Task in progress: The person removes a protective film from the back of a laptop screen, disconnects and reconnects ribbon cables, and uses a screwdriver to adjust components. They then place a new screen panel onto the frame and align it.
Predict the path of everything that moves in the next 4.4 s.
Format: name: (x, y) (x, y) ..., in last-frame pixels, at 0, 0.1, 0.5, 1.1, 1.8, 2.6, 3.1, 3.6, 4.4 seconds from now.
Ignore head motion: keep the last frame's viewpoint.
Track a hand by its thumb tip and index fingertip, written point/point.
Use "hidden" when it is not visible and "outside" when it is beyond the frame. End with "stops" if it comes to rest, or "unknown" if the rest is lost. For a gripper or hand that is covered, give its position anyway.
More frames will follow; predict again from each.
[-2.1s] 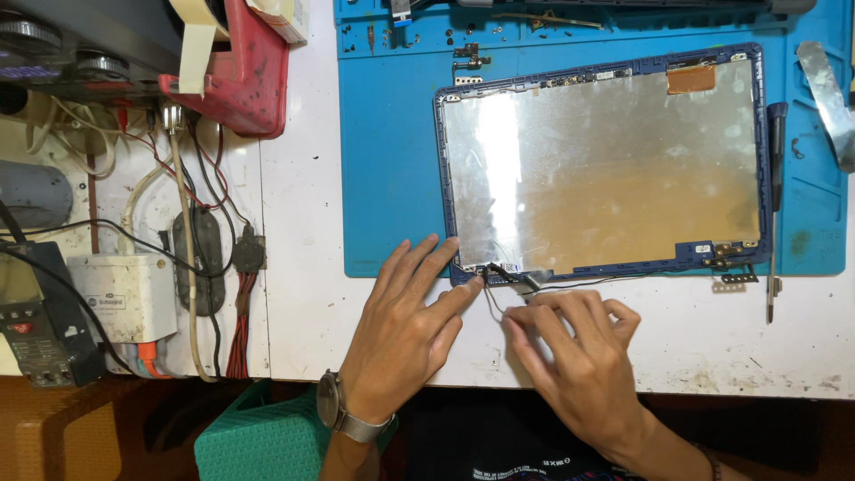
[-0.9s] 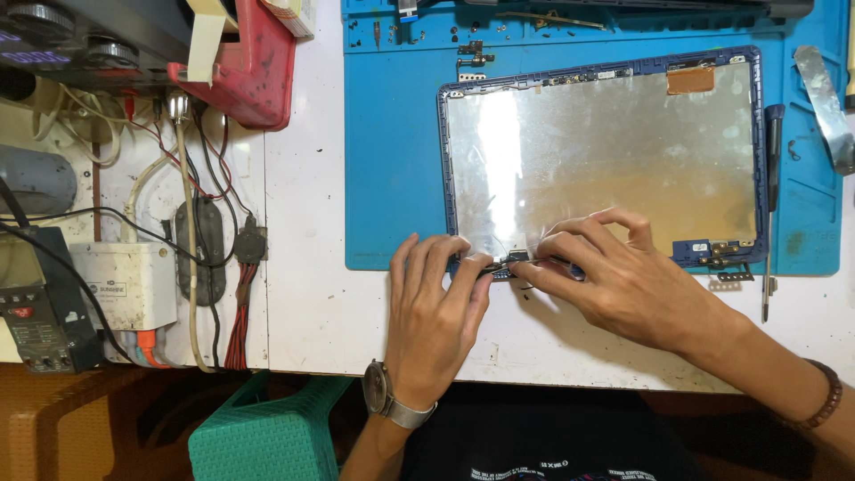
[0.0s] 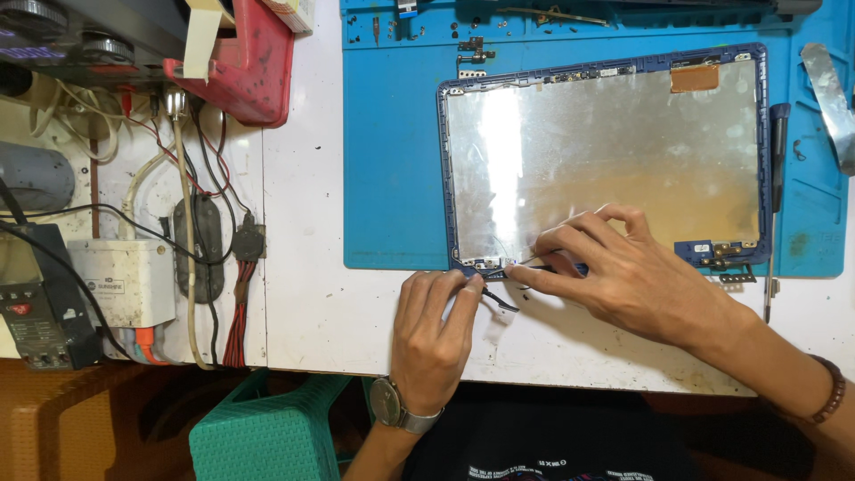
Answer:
metal laptop hinge: (473, 57) (473, 57) (473, 57) (473, 57) (476, 65) (501, 269) (494, 271) (493, 269) (494, 277)
black-taped display cable: (492, 287) (491, 289) (493, 279) (498, 274) (504, 282) (514, 284) (509, 282) (521, 285) (518, 281)
left hand: (479, 281)/(476, 277) (480, 283)/(473, 280) (485, 283)/(473, 273) (486, 285)/(478, 283) (480, 290)/(481, 291) (478, 286)/(477, 297) (477, 287)/(476, 295) (481, 287)/(476, 285) (472, 284)/(477, 276)
right hand: (579, 267)/(516, 270) (571, 273)/(514, 271) (580, 262)/(509, 260) (565, 263)/(514, 245) (482, 40)/(485, 36) (509, 262)/(509, 258) (506, 270)/(506, 262) (497, 259)/(491, 248) (499, 267)/(491, 260)

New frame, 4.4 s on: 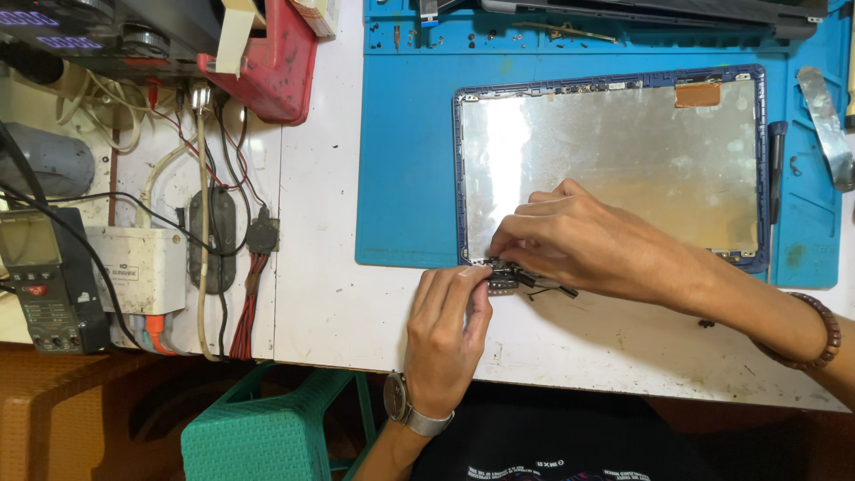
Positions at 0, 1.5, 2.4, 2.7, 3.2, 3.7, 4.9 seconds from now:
black-taped display cable: (526, 279) (504, 271) (514, 277) (512, 273) (511, 274) (506, 274) (516, 270)
left hand: (482, 281)/(487, 273) (498, 291)/(498, 276) (493, 293)/(493, 279) (492, 290)/(495, 278) (491, 290)/(496, 277) (489, 290)/(493, 274) (496, 279)/(494, 266)
right hand: (508, 266)/(499, 260) (518, 297)/(517, 257) (559, 267)/(542, 249) (529, 280)/(544, 262) (533, 280)/(538, 270) (532, 280)/(535, 278) (538, 285)/(526, 262)

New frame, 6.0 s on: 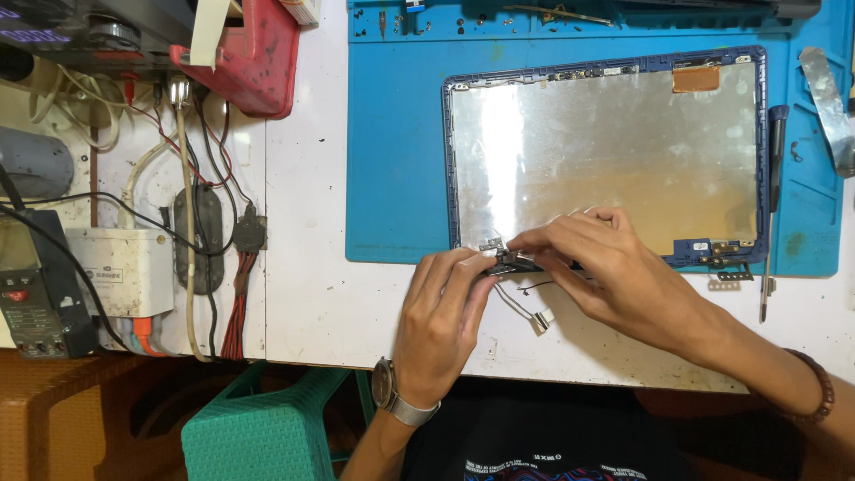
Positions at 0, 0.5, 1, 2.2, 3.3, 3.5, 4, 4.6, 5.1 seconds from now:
metal laptop hinge: (494, 253) (494, 249) (499, 244) (498, 246) (539, 203) (598, 209) (632, 197) stops
left hand: (496, 276)/(491, 265) (486, 274)/(490, 262) (478, 273)/(489, 259) (473, 269)/(483, 265) (482, 271)/(485, 263) (483, 272)/(483, 259) (478, 264)/(482, 251) (511, 313)/(495, 294) (462, 302)/(469, 284)
right hand: (532, 268)/(519, 249) (515, 249)/(492, 228) (506, 236)/(499, 232) (513, 245)/(511, 235) (562, 213)/(560, 192) (620, 213)/(618, 191) (654, 200)/(652, 187) (553, 285)/(536, 265) (551, 282)/(553, 275)

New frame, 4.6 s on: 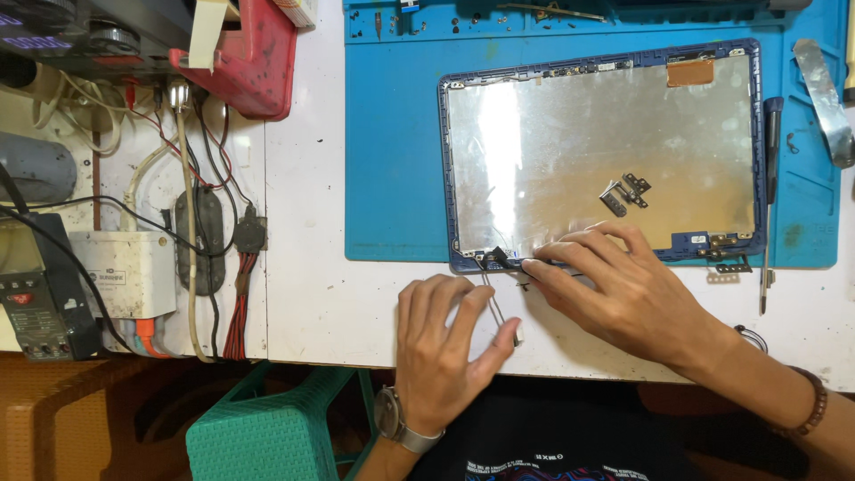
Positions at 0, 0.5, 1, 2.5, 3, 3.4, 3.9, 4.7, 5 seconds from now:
black-taped display cable: (497, 259) (497, 258) (501, 259) (500, 252) (502, 252) (504, 253) (498, 245) (485, 249) (489, 242)
left hand: (504, 310)/(488, 291) (456, 300)/(463, 282) (467, 291)/(483, 258) (484, 304)/(472, 265) (487, 299)/(475, 265) (511, 342)/(478, 264) (468, 296)/(480, 263) (456, 308)/(475, 262) (454, 304)/(478, 260)
right hand: (546, 281)/(529, 262) (545, 279)/(545, 271) (555, 293)/(528, 276) (576, 238)/(502, 244) (560, 275)/(527, 256) (540, 311)/(545, 254) (540, 257)/(530, 245) (501, 259)/(470, 231) (540, 327)/(551, 294)

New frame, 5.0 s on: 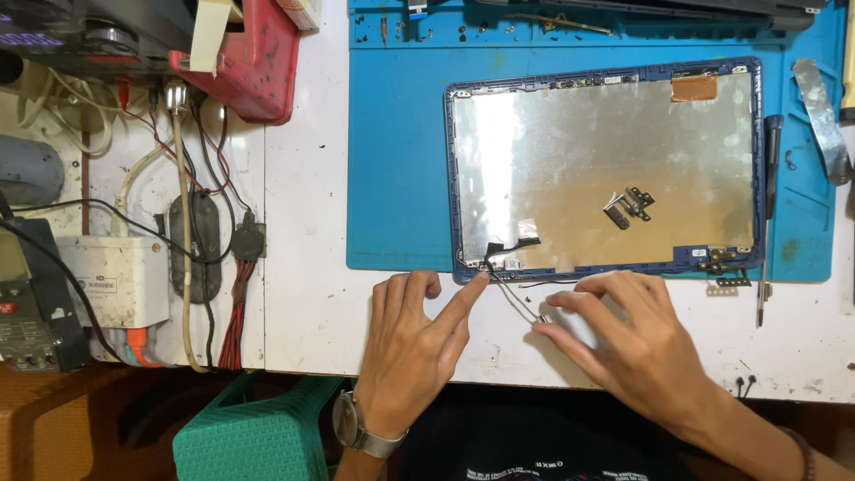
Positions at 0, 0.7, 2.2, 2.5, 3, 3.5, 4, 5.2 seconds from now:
metal laptop hinge: (629, 207) (629, 207) (629, 207) (629, 207) (629, 207) (632, 207) (573, 271) (502, 279)
black-taped display cable: (494, 251) (484, 256) (496, 282) (494, 283) (525, 267) (528, 268) (525, 267) (484, 292)
left hand: (457, 313)/(483, 270) (455, 312)/(481, 274) (467, 297)/(485, 286) (480, 310)/(496, 285) (497, 315)/(501, 290) (496, 322)/(507, 294) (492, 323)/(507, 294) (477, 321)/(498, 301)
right hand: (543, 337)/(555, 305) (577, 248)/(542, 237) (561, 272)/(516, 269) (550, 289)/(517, 273) (548, 290)/(519, 275) (627, 242)/(646, 211) (584, 277)/(590, 280) (525, 321)/(508, 295)

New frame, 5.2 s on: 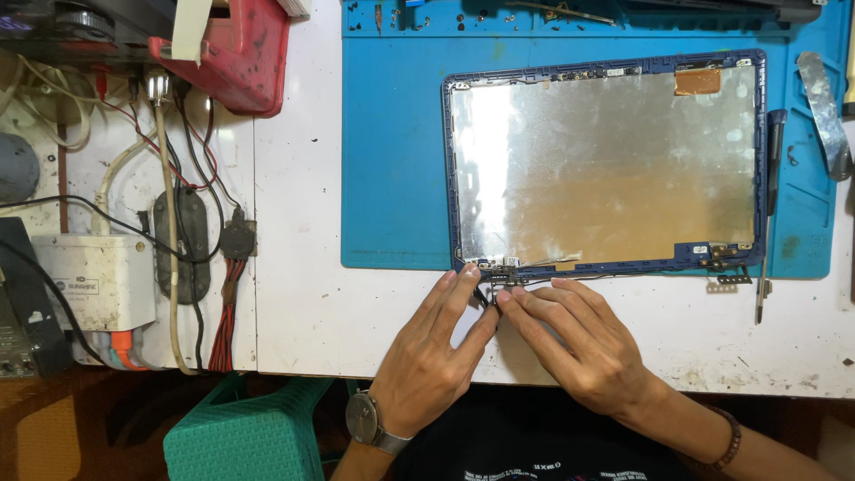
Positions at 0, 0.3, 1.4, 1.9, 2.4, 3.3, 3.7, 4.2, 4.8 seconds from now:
black-taped display cable: (481, 291) (481, 292) (477, 291) (478, 286) (479, 286) (489, 310) (487, 310) (498, 313) (501, 305)
left hand: (474, 321)/(495, 300) (478, 321)/(493, 304) (469, 318)/(490, 303) (466, 292)/(468, 278) (464, 287)/(471, 280) (513, 345)/(498, 307) (498, 329)/(492, 306) (502, 336)/(499, 309) (476, 300)/(480, 285)
right hand: (523, 321)/(505, 295) (516, 318)/(498, 293) (510, 317)/(489, 290) (511, 314)/(490, 291) (510, 312)/(490, 290) (505, 312)/(506, 296) (504, 311)/(509, 298) (508, 312)/(515, 305) (512, 311)/(512, 295)

